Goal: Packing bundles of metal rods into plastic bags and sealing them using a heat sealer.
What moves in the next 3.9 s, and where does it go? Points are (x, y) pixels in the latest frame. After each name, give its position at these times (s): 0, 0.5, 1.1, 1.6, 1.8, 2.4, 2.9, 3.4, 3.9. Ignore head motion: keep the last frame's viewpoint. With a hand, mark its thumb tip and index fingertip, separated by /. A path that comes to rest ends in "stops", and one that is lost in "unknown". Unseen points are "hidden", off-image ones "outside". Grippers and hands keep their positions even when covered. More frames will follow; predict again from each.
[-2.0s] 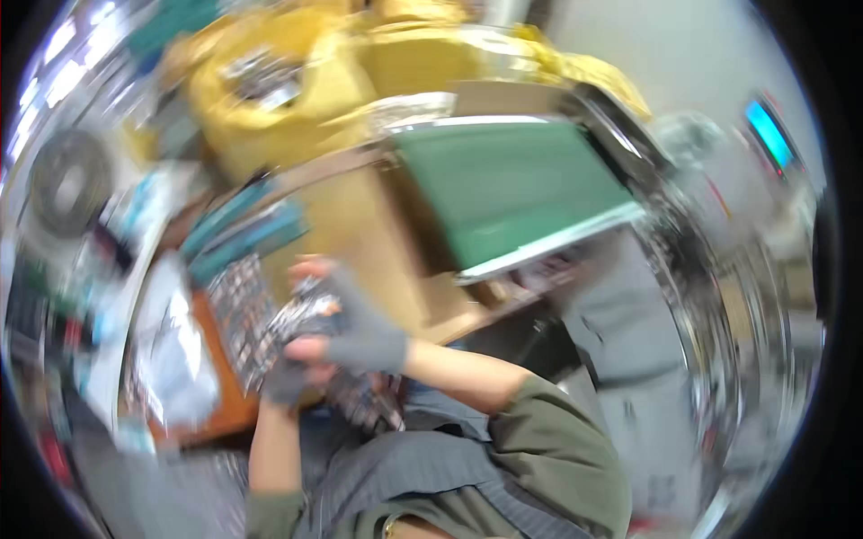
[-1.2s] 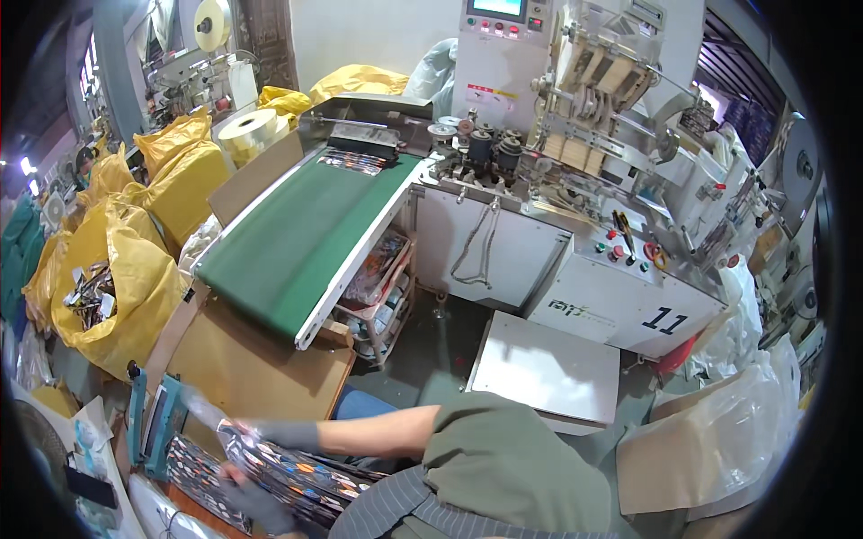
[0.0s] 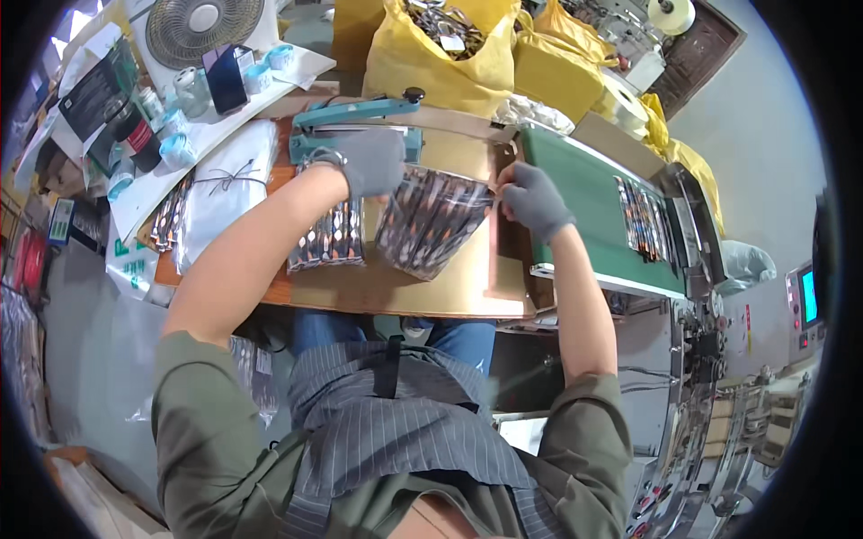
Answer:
bagged bundle of patterned rods: (429, 220) (376, 222) (352, 204) (347, 204) (347, 201) (237, 280) (180, 390) hidden hidden
bagged bundle of patterned rods: (326, 232) (326, 232) (326, 232) (326, 232) (326, 232) (256, 357) (177, 397) hidden hidden
large clear plastic bag: (249, 371) (249, 371) (249, 371) (249, 371) (249, 371) (249, 371) (178, 387) (194, 388) (180, 405)
teal heat sealer: (353, 132) (353, 132) (344, 122) (346, 135) (347, 134) (331, 141) stops
left hand: (401, 157)/(396, 162) (392, 154)/(387, 133) (350, 170)/(348, 171) (335, 168)/(330, 171) (301, 196)/(287, 200) (191, 267)/(189, 252) (154, 430)/(173, 438) (164, 440)/(180, 441) (148, 445)/(165, 458)
right hand: (515, 181)/(513, 182) (433, 153)/(442, 161) (380, 76)/(394, 76) (403, 117)/(409, 122) (402, 119)/(414, 124) (265, 259)/(256, 254) (190, 379)/(166, 374) (229, 361)/(214, 341) (194, 358)/(182, 353)

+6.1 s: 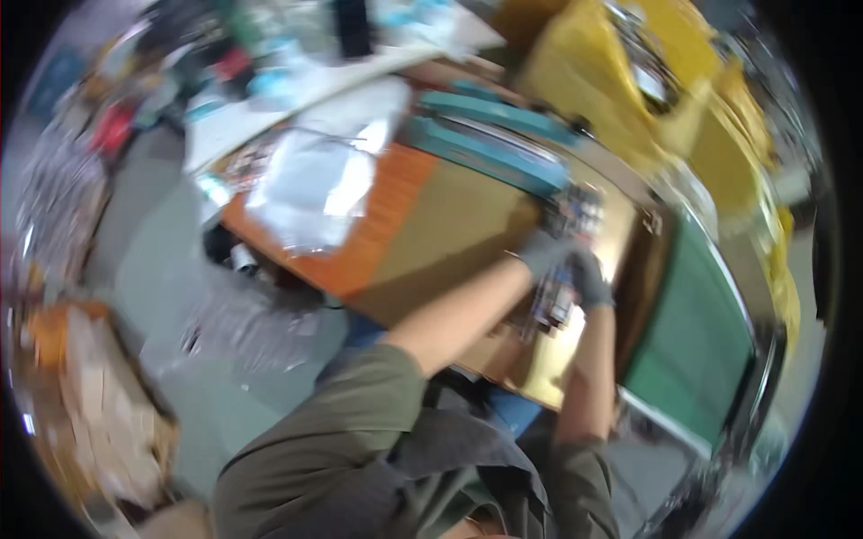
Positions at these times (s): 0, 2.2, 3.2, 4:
bundle of patterned wrapped rods: (566, 256) (469, 382) (502, 336) (476, 205)
left hand: (596, 248)/(581, 246) (425, 390)/(427, 379) (576, 258)/(576, 243) (494, 183)/(487, 181)
right hand: (588, 251)/(577, 249) (467, 379)/(467, 376) (592, 262)/(584, 276) (571, 146)/(583, 152)

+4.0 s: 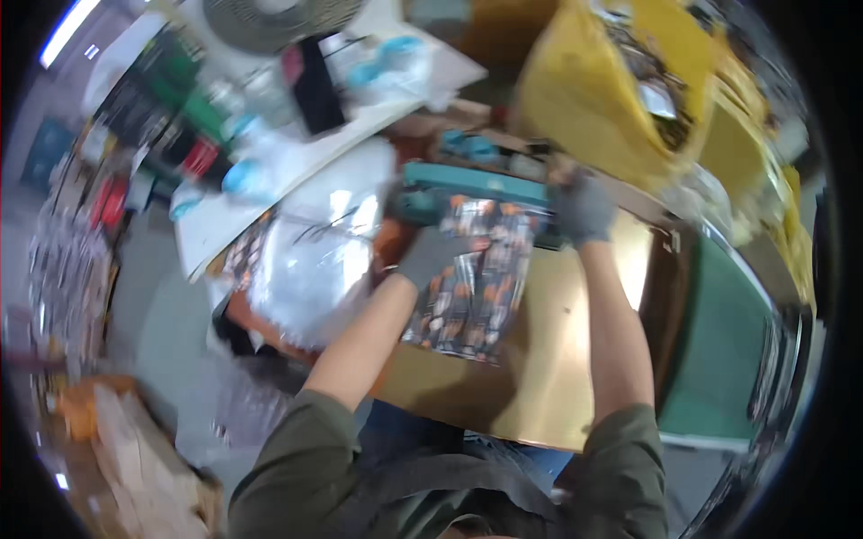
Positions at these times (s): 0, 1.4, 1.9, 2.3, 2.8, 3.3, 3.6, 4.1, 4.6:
bundle of patterned wrapped rods: (472, 279) (460, 299) stops
bundle of patterned wrapped rods: hidden hidden hidden hidden (694, 401) (694, 401) (694, 401) (694, 401) (733, 388)
teal heat sealer: (479, 191) (500, 192) stops
small clear plastic bag: hidden hidden hidden hidden hidden (316, 254) (408, 330) (489, 401) (457, 289)
white plastic sack with green print: hidden (215, 222) (240, 229) (217, 246) stops
left hand: (487, 247)/(480, 242) (236, 209)/(237, 204) (294, 209)/(298, 202) (265, 277)/(267, 272) (259, 336)/(260, 317) (340, 263)/(332, 261) (377, 340)/(380, 335) (448, 392)/(483, 393) (512, 315)/(506, 292)
right hand: (563, 184)/(576, 187) (518, 314)/(537, 296) (536, 289)/(552, 267) (547, 321)/(567, 308) (486, 368)/(510, 343) (493, 405)/(509, 379) (470, 400)/(463, 382) (530, 368)/(535, 375) (701, 368)/(731, 357)

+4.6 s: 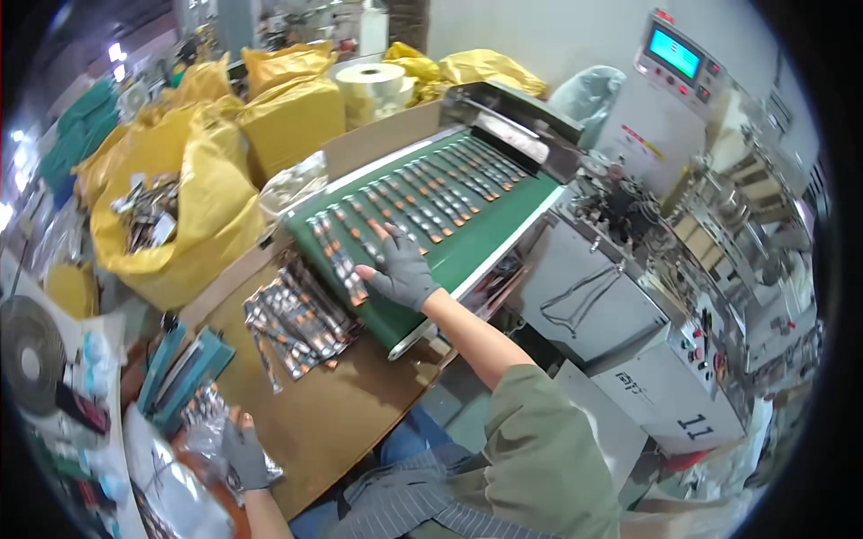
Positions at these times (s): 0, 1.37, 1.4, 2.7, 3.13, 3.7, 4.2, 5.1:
bundle of patterned wrapped rods: (364, 249) (303, 307) (296, 312) (301, 498) (338, 524) (353, 472) (259, 398) (215, 478)
small clear plastic bag: (209, 442) (240, 387) (243, 381) hidden (256, 467) (352, 464) (267, 388) (225, 471)
left hand: (244, 418)/(236, 411) (264, 345)/(259, 350) (268, 339)/(259, 345) (308, 476)/(309, 435) (283, 468)/(268, 442) (387, 523)/(362, 529) (224, 405)/(225, 402) (182, 429)/(194, 417)
right hand: (362, 271)/(379, 227) (325, 289)/(325, 255) (312, 300)/(314, 262) (262, 458)/(230, 412) (263, 453)/(249, 448) (410, 468)/(396, 477) (275, 333)/(272, 326) (215, 402)/(214, 368)

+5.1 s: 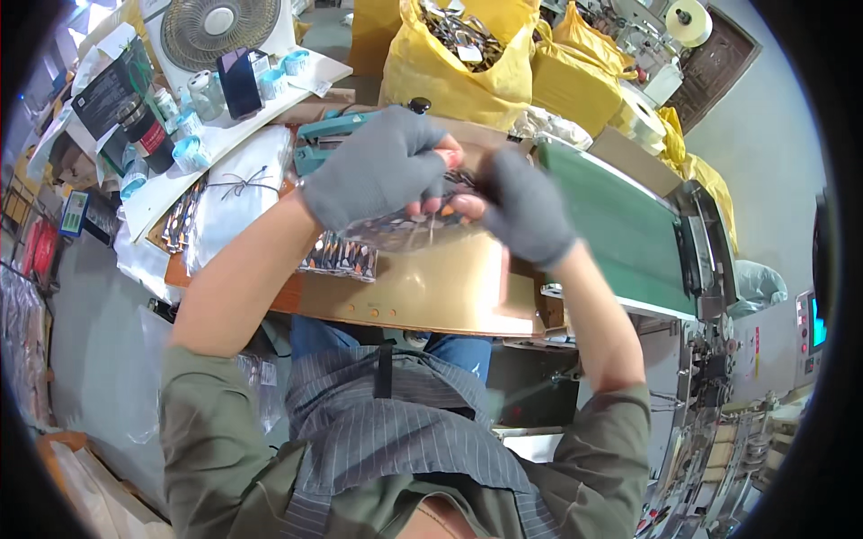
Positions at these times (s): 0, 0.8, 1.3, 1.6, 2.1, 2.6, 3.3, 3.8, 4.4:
bundle of patterned wrapped rods: (340, 253) (340, 253) (340, 253) (340, 253) (336, 283) (206, 332) (227, 413) hidden hidden
bundle of patterned wrapped rods: (418, 216) (360, 221) (378, 209) (373, 209) (353, 215) (187, 310) (213, 407) hidden hidden
large clear plastic bag: (256, 384) (256, 384) (256, 384) (256, 384) (256, 384) (136, 423) (181, 425) (166, 511) (202, 515)
teal heat sealer: (330, 139) (350, 130) (356, 138) (356, 146) (348, 147) stops
small clear plastic bag: (418, 222) (359, 216) (378, 206) (373, 207) (353, 211) (188, 308) (213, 407) hidden hidden
left hand: (444, 161)/(447, 168) (360, 199)/(358, 199) (374, 173)/(370, 179) (341, 199)/(316, 193) (321, 210)/(309, 220) (143, 377)/(141, 378) (215, 473)/(233, 480) outside (218, 462)/(193, 477)
right hand: (481, 178)/(505, 161) (401, 125)/(413, 127) (410, 112)/(422, 114) (412, 124)/(420, 129) (368, 199)/(380, 184) (207, 302)/(191, 292) (218, 380)/(190, 360) (116, 401)/(114, 411) (188, 441)/(185, 443)

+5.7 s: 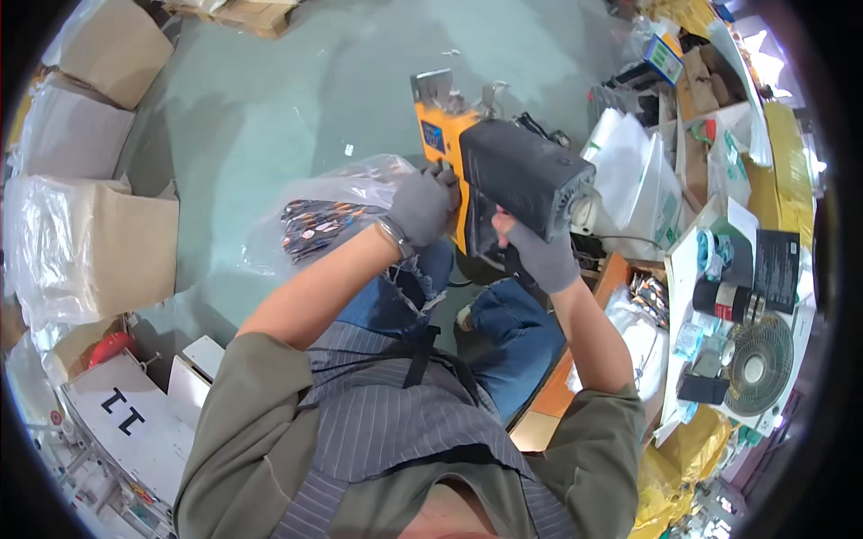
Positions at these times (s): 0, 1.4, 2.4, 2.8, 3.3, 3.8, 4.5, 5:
bundle of patterned wrapped rods: outside outside outside outside outside (514, 522) (549, 513) (574, 521)
large clear plastic bag: (330, 216) (220, 289) (297, 217) (343, 164) (353, 183) (464, 329) stops
black and orange handheld bag stitcher: (502, 175) (301, 244) (526, 237) (519, 216) (546, 191) (575, 326) stops
left hand: (453, 211)/(452, 198) (282, 307)/(287, 301) (278, 226)/(267, 213) (365, 188)/(347, 144) (342, 174)/(330, 137) (530, 333)/(557, 312) (544, 499)/(545, 481) (535, 497)/(559, 488)
right hand: (503, 222)/(505, 205) (322, 271)/(323, 262) (496, 266)/(503, 253) (535, 193)/(535, 205) (510, 215)/(526, 215) (528, 514)/(524, 533) (541, 491)/(544, 477) (567, 507)/(596, 496)

